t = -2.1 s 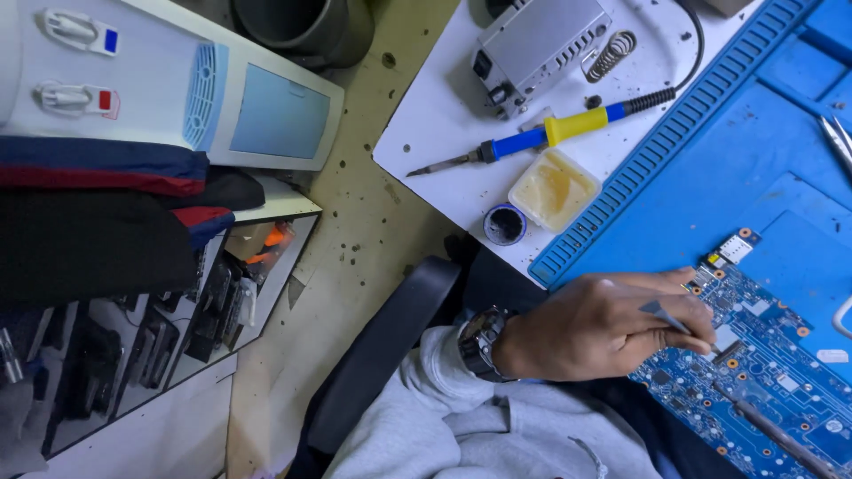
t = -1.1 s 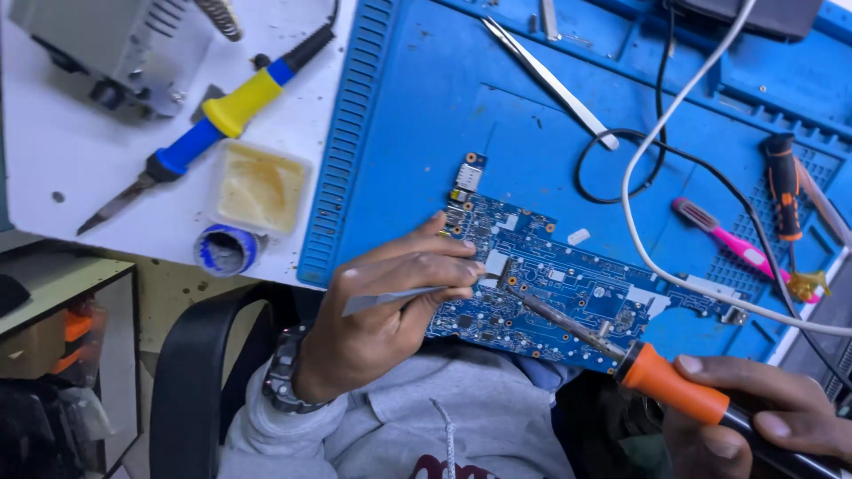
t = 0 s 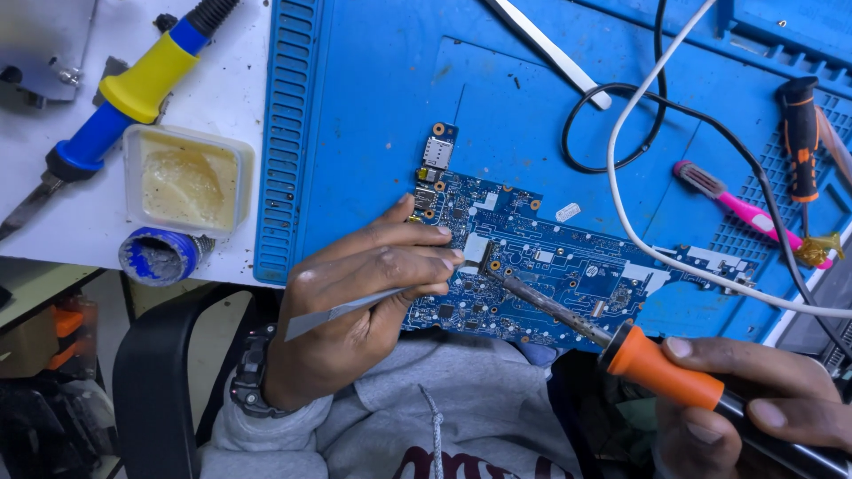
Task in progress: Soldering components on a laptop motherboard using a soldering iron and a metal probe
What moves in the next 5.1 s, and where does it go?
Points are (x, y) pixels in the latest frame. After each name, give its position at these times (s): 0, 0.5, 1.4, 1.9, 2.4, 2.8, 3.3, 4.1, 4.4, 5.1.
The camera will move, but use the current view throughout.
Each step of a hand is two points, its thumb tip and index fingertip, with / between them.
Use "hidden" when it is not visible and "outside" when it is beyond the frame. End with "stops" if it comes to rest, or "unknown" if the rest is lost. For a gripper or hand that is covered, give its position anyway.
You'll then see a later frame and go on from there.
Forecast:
orange and black soldering iron: (652, 367) (653, 364) (648, 365) (649, 363) (650, 365) (659, 372) (651, 366) (657, 371) (659, 370) (688, 378)
flat metal probe: (373, 298) (368, 292) (392, 242) (448, 206) (430, 254) (404, 275) (392, 282) (381, 278) (386, 282) (376, 271)
left hand: (447, 293)/(455, 276) (442, 287)/(451, 275) (447, 252)/(446, 245) (467, 232)/(472, 236) (469, 251)/(468, 253) (463, 264)/(463, 256) (462, 267)/(461, 260) (456, 267)/(459, 260) stops
right hand: (721, 405)/(767, 412) (706, 389)/(756, 401) (702, 397)/(754, 401) (700, 394)/(760, 401) (705, 399)/(748, 405) (720, 415)/(729, 396) (717, 400)/(766, 409) (724, 402)/(698, 354) (723, 393)/(700, 356) (797, 421)/(732, 368)

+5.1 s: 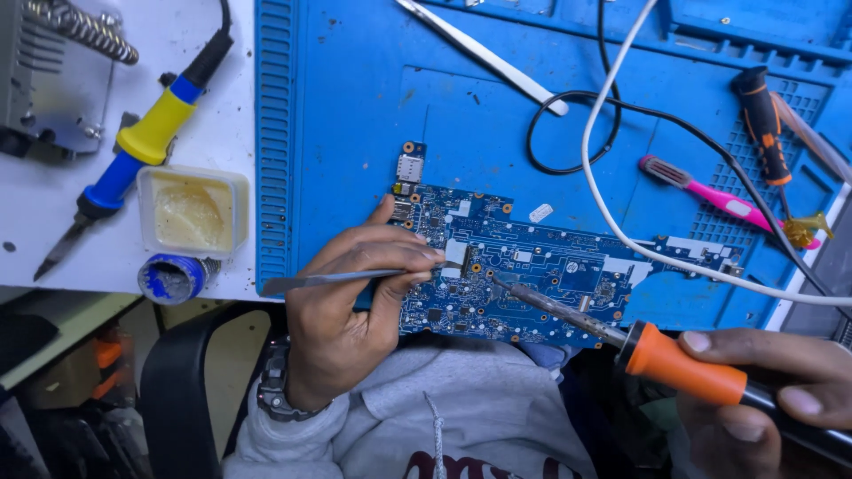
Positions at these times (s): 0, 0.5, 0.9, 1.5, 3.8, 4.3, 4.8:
orange and black soldering iron: (672, 363) (693, 389) (687, 389) (682, 384) hidden hidden (726, 367)
flat metal probe: (357, 275) (368, 278) (377, 281) (378, 277) (376, 277) (386, 278) (363, 275)
left hand: (426, 271)/(431, 260) (435, 268)/(437, 264) (438, 268)/(440, 264) (437, 264)/(440, 258) (442, 263)/(443, 257) (439, 267)/(445, 267) (427, 272)/(433, 269)
right hand: (776, 397)/(715, 351) (754, 420)/(798, 408) (740, 423)/(784, 413) (731, 424)/(769, 403) unknown

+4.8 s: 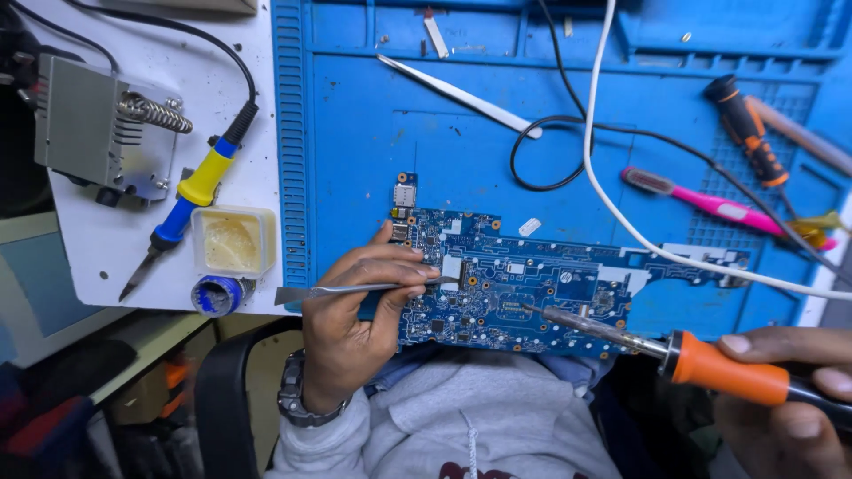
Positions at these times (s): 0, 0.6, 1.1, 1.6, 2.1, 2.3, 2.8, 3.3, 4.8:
orange and black soldering iron: (719, 370) outside (764, 200) outside (790, 191) (773, 180) (743, 206) outside outside
flat metal probe: (362, 287) (388, 286) (399, 277) (397, 284) (393, 278) (396, 276) (395, 276) (396, 278) (389, 280)
left hand: (416, 283)/(423, 281) (427, 300)/(423, 289) (427, 291)/(425, 281) stops
right hand: (821, 414)/(838, 359) outside (750, 254)/(789, 258) outside (797, 255)/(799, 234) (780, 246)/(785, 226) (740, 275)/(736, 255) outside outside

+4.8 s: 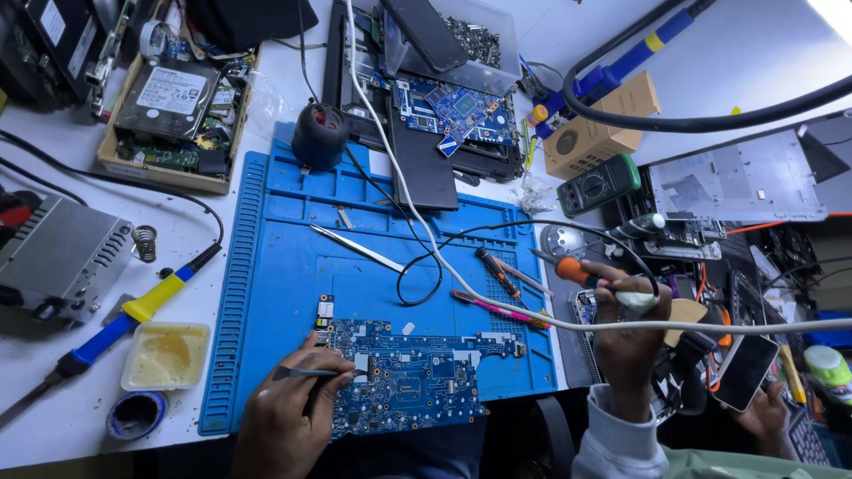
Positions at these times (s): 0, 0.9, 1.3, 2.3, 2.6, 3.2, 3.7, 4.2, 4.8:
orange and black soldering iron: (574, 270) (564, 265) (595, 272) (563, 284) (575, 283) (566, 271) (547, 271) stops
right hand: (599, 288)/(622, 291) (596, 280)/(614, 285) (648, 277)/(666, 282) (591, 285)/(615, 299) (622, 285)/(643, 300) (593, 293)/(619, 293) (569, 303)/(587, 298) (569, 301)/(589, 299) (557, 297)/(557, 291)

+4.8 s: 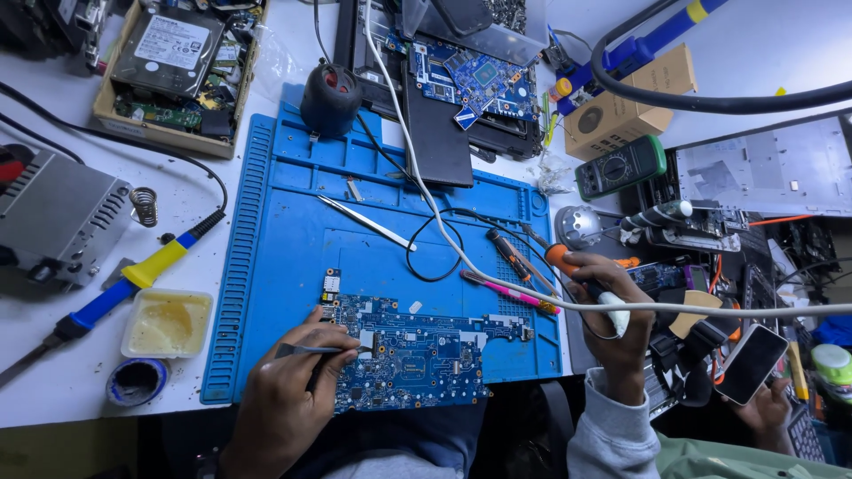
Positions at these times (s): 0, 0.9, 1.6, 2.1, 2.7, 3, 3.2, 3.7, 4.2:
orange and black soldering iron: (563, 259) (573, 258) (559, 264) (544, 273) (577, 271) (636, 311) (638, 356) (557, 397) (510, 375)
right hand: (573, 281)/(575, 276) (586, 267)/(594, 262) (568, 288)/(570, 287) (543, 308)/(536, 302) (583, 293)/(605, 278) (671, 295)/(699, 275) (675, 322)/(655, 319) (612, 336)/(545, 366) (499, 394)/(501, 364)

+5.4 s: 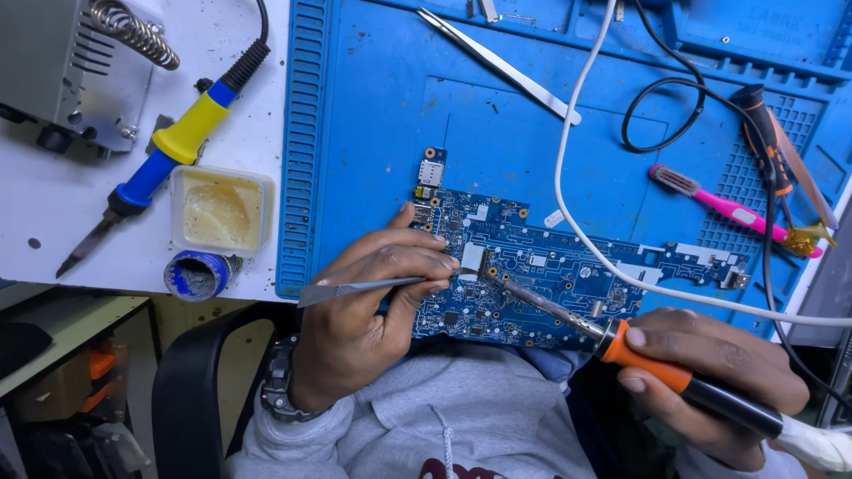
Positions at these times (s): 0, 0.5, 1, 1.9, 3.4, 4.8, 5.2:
orange and black soldering iron: (647, 359) (646, 365) (645, 365) (647, 362) (648, 365) (667, 372) (681, 384)
flat metal probe: (383, 283) (387, 283) (384, 279) (398, 285) (389, 293) (392, 289) (397, 265)
left hand: (448, 280)/(450, 273) (449, 283)/(451, 275) (446, 282)/(450, 272) (455, 272)/(460, 270) (452, 285)/(454, 272) (457, 282)/(460, 269) (459, 273)/(450, 239)
right hand: (620, 377)/(622, 332) (618, 386)/(621, 336) (619, 390)/(611, 327) (621, 386)/(615, 327) (620, 387)/(625, 330) (636, 390)/(641, 336) (653, 406)/(657, 341)

